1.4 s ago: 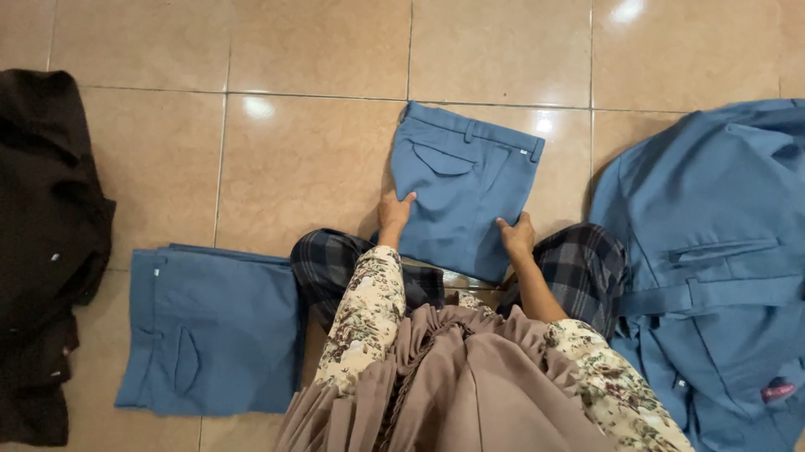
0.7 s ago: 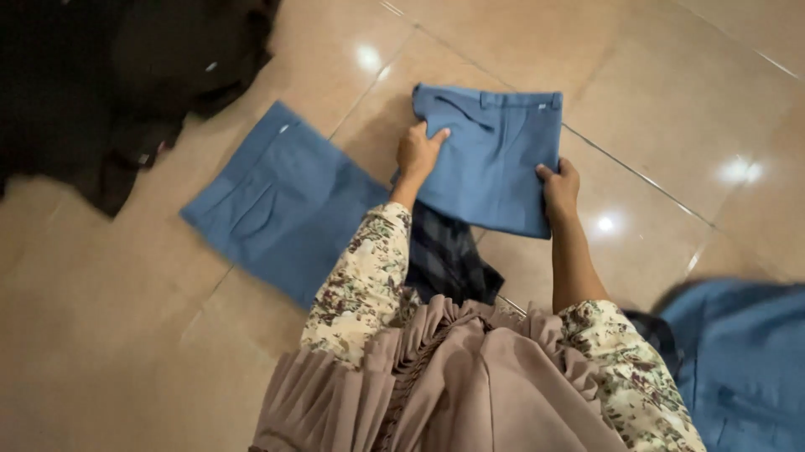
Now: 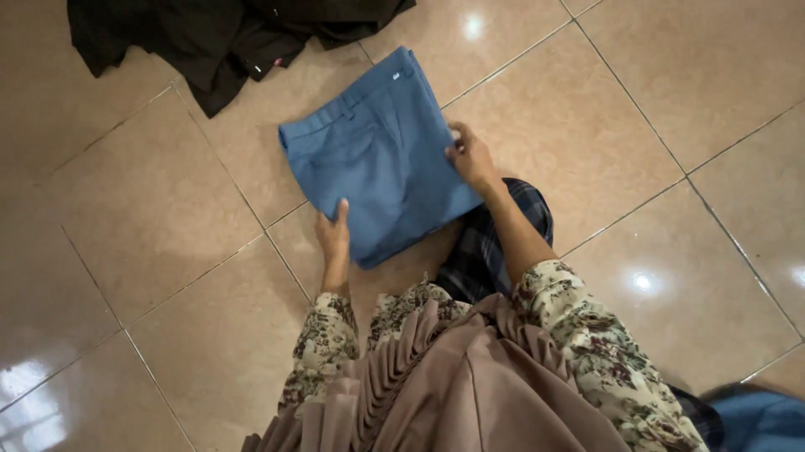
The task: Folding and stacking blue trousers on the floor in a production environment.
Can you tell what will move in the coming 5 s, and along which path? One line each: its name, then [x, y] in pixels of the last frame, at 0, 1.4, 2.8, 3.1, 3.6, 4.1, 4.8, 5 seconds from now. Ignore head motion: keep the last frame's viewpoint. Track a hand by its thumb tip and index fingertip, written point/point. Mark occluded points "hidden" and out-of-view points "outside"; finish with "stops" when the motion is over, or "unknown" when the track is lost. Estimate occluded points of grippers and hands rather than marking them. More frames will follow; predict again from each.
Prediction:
folded blue trousers: [381, 157] [357, 181] stops
blue trousers: [761, 421] [761, 421] [761, 421] [761, 421] [761, 421] outside outside outside
left hand: [347, 196]/[334, 203] [413, 135]/[397, 118] [607, 255]/[611, 236] [656, 342]/[665, 325] outside outside outside outside
right hand: [450, 153]/[453, 125] [494, 150]/[508, 128] [644, 300]/[668, 296] [683, 378]/[709, 383] outside outside outside outside

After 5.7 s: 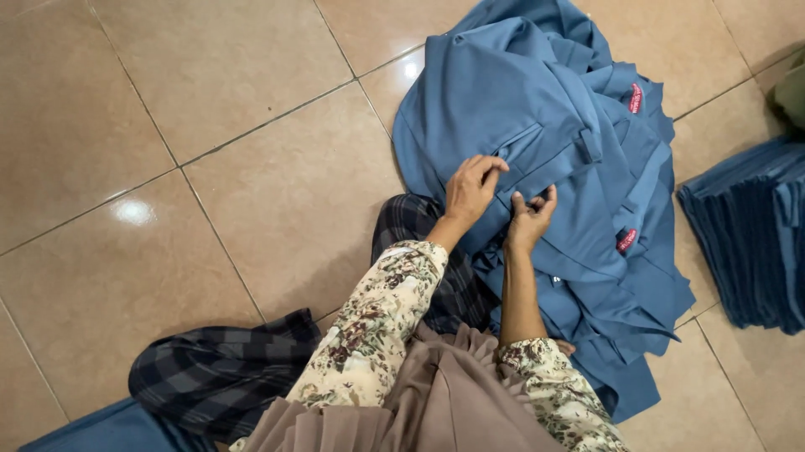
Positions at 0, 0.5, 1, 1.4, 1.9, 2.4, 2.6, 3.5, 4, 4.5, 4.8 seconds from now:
blue trousers: [497, 123] [489, 121] [497, 121] [495, 126] [510, 109] [474, 128] [457, 126] [435, 135] [430, 145] [421, 143] [383, 140]
left hand: [497, 171]/[507, 169] [498, 178]/[523, 158] [493, 175]/[522, 160] [466, 187]/[478, 138] [483, 204]/[447, 148] [335, 181]/[325, 168] [318, 198]/[305, 183] [285, 196]/[279, 199] [289, 195]/[298, 214] [262, 183]/[280, 198] [194, 204]/[219, 213]
right hand: [516, 193]/[554, 185] [513, 193]/[552, 184] [517, 193]/[557, 185] [523, 186]/[552, 184] [478, 115]/[512, 99] [370, 154]/[362, 131] [358, 199]/[336, 171] [305, 147]/[303, 133] [306, 211]/[295, 196] [328, 203]/[318, 203] [330, 197]/[335, 202]

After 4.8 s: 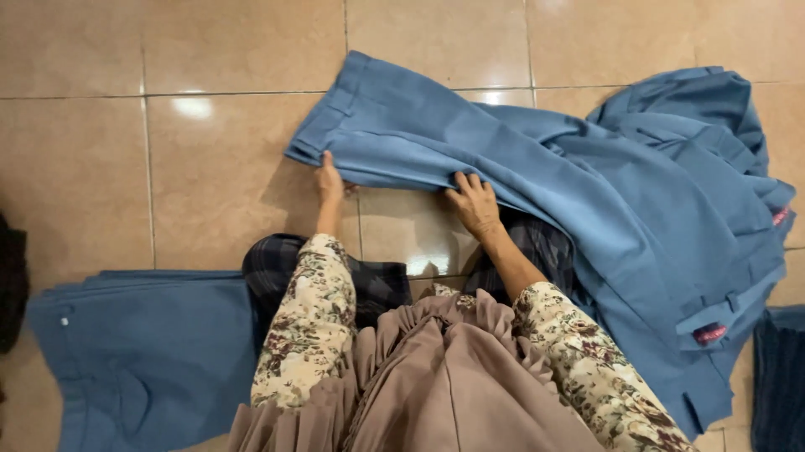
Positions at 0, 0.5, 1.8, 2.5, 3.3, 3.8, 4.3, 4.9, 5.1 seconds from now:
blue trousers: [509, 157] [440, 153] [391, 170] [341, 178] [341, 176] [349, 155] [353, 156] [344, 167] [337, 171]
left hand: [329, 150]/[339, 166] [261, 172]/[275, 192] [215, 182]/[217, 198] [171, 210]/[160, 234] [353, 160]/[358, 173] [294, 111]/[297, 121] [287, 162]/[292, 165] [309, 199]/[302, 205] [309, 208]/[297, 214]
right hand: [451, 188]/[453, 194] [434, 189]/[435, 186] [429, 212]/[427, 207] [461, 215]/[456, 207] [515, 181]/[512, 173] [559, 162]/[548, 159] [557, 169]/[543, 168] [544, 200]/[537, 200] [537, 182]/[538, 182]

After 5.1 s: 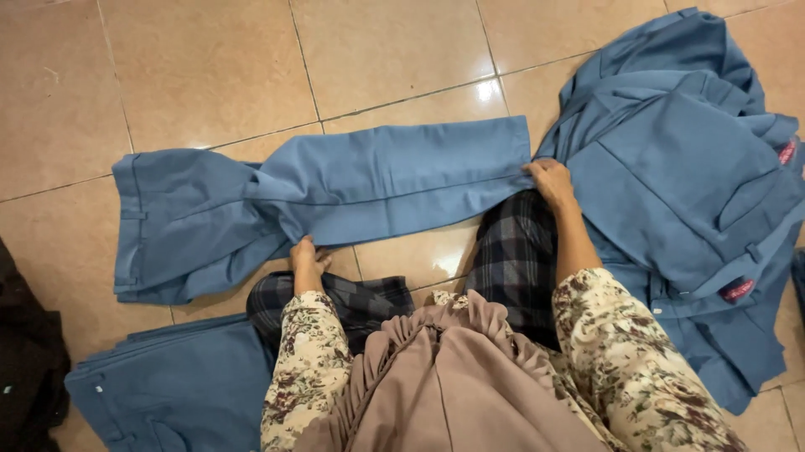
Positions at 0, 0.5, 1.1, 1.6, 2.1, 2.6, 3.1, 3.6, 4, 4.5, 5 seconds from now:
blue trousers: [327, 196] [320, 194] [330, 194] [293, 159] [300, 194] [321, 203] [311, 215] [313, 210] [315, 197] stops
left hand: [309, 235]/[301, 243] [339, 231]/[325, 250] [377, 212]/[391, 236] [258, 162]/[254, 163] [303, 238]/[299, 242] [390, 234]/[394, 232] [323, 198]/[314, 190] [345, 172]/[341, 150] [380, 222]/[376, 214] [365, 242]/[361, 231] [369, 245]/[366, 240]
right hand: [523, 167]/[527, 167] [508, 179]/[535, 166] [545, 124]/[551, 110] [493, 83]/[500, 74] [467, 162]/[475, 148] [503, 154]/[521, 134] [483, 154]/[494, 136] [449, 152]/[445, 132] [483, 160]/[480, 150] [488, 182]/[484, 168] [486, 182]/[482, 169]

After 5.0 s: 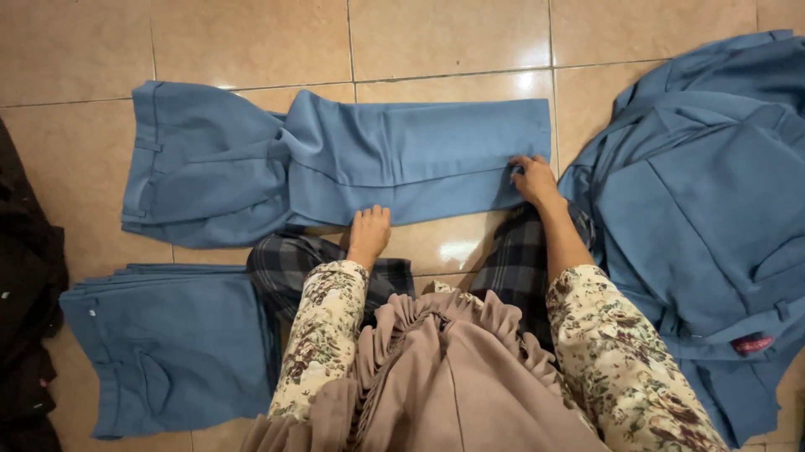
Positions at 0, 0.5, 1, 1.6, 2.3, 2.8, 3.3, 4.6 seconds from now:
blue trousers: [340, 164] [337, 164] [349, 164] [397, 163] [396, 158] [399, 156] [406, 155] [419, 158]
left hand: [385, 222]/[383, 217] [391, 213]/[388, 181] [409, 203]/[397, 170] [460, 205]/[464, 185] [327, 195]/[327, 188] [331, 205]/[332, 200] [334, 188]/[333, 179] [307, 119]/[306, 119]
right hand: [514, 176]/[512, 163] [522, 159]/[552, 145] [561, 131]/[571, 128] [636, 100]/[636, 85] [597, 105]/[599, 93] [622, 98]/[620, 92] [655, 108]/[647, 101] [659, 123]/[653, 121]

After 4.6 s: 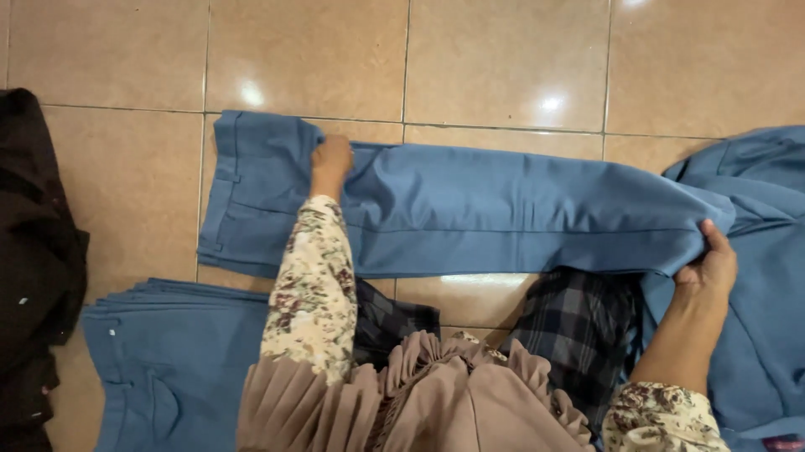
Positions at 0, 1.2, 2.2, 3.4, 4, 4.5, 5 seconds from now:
blue trousers: [453, 211] [484, 224] [394, 200] [387, 202] [382, 200] [389, 186] [467, 202]
left hand: [343, 150]/[340, 149] [553, 272]/[568, 245] [412, 222]/[397, 207] [402, 227]/[406, 205] [399, 228]/[405, 205] [406, 263]/[398, 229] [475, 280]/[470, 233]
right hand: [710, 226]/[701, 219] [754, 242]/[771, 209] [428, 222]/[432, 202] [536, 192]/[558, 173] [501, 234]/[517, 214] [534, 214]/[545, 210] [629, 225]/[635, 205]

